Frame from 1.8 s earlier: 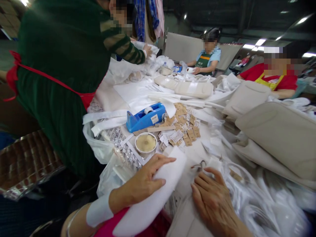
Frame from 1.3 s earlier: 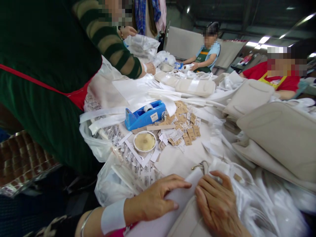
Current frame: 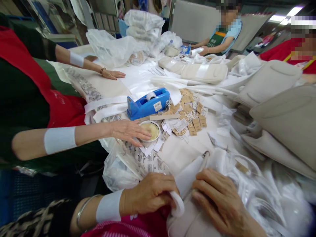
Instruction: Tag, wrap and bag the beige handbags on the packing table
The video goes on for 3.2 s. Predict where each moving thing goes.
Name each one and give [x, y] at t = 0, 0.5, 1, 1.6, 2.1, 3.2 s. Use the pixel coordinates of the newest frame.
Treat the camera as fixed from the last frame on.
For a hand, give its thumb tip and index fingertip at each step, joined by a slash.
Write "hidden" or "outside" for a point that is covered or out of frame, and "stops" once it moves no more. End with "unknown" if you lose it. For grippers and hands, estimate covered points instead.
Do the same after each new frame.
beige handbag with wrapped straps: [192, 221] [192, 223] [195, 221] [195, 225] [196, 224] [201, 220]
white foam sheet: [184, 184] [185, 186] [183, 184] [184, 185] [184, 182] [198, 172]
left hand: [176, 200]/[177, 206] [181, 199]/[177, 195] [178, 220]/[182, 192] [185, 234]/[185, 201] [188, 235]/[189, 201] [195, 189]/[198, 179]
right hand: [198, 191]/[193, 192] [197, 189]/[197, 195] [194, 189]/[190, 192] [188, 196]/[190, 200] [187, 206]/[191, 205] [194, 192]/[198, 200]

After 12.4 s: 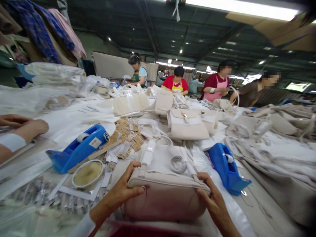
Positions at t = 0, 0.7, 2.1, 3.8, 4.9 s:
beige handbag with wrapped straps: [167, 188] [165, 190] [159, 186] [165, 192] hidden
left hand: [144, 188]/[141, 168] [146, 171]/[141, 172] unknown
right hand: [198, 187]/[197, 178] [190, 177]/[195, 174] [162, 155]/[166, 144] [166, 155]/[167, 146] [141, 130]/[141, 132]

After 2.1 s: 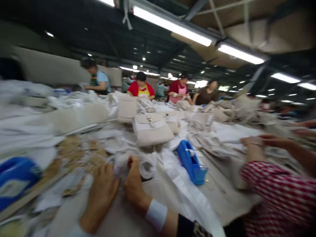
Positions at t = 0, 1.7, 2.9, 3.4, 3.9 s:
beige handbag with wrapped straps: [123, 214] [133, 217] hidden hidden [136, 185]
brown hang tag with string: hidden hidden hidden [103, 152] [104, 126]
right hand: [124, 173]/[127, 158] [130, 171]/[130, 160] [97, 149]/[97, 151] [97, 144]/[101, 141] [101, 115]/[102, 119]

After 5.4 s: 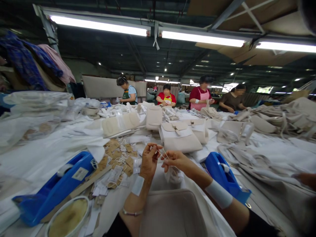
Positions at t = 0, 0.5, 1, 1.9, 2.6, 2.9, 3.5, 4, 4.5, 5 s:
beige handbag with wrapped straps: [170, 207] [170, 207] [170, 207] [170, 207] [166, 186] [165, 180] [164, 179] [169, 200] stops
white foam sheet: [159, 181] [159, 181] [159, 181] [159, 181] [163, 177] [163, 175] [162, 174] [161, 179] stops
brown hang tag with string: [170, 168] [178, 166] [181, 164] [184, 168] [175, 145] [172, 147] [167, 150] [163, 152] stops
left hand: [157, 146]/[155, 147] [156, 147]/[154, 146] [164, 152]/[161, 152] [165, 152]/[164, 151] [157, 155]/[160, 157] [155, 161]/[160, 159] [155, 159]/[156, 155] [155, 154]/[153, 151] [155, 152]/[151, 149] [157, 154]/[157, 146]
right hand: [164, 163]/[163, 160] [168, 153]/[168, 155] [177, 150]/[175, 154] [183, 141]/[183, 140] [168, 137]/[168, 141] [159, 152]/[160, 153] [158, 155]/[159, 157] [165, 152]/[161, 147] [162, 149]/[164, 152] [158, 153]/[161, 155]

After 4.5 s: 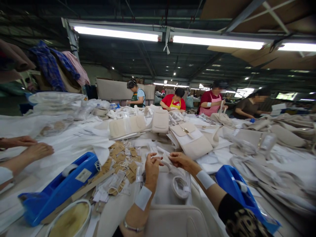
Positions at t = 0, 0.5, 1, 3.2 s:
left hand: [160, 159]/[156, 155] [163, 162]/[163, 153] [163, 162]/[167, 159] [164, 165]/[169, 159]
right hand: [168, 157]/[170, 160] [163, 160]/[166, 163] [171, 161]/[171, 162] [210, 177]/[212, 178]

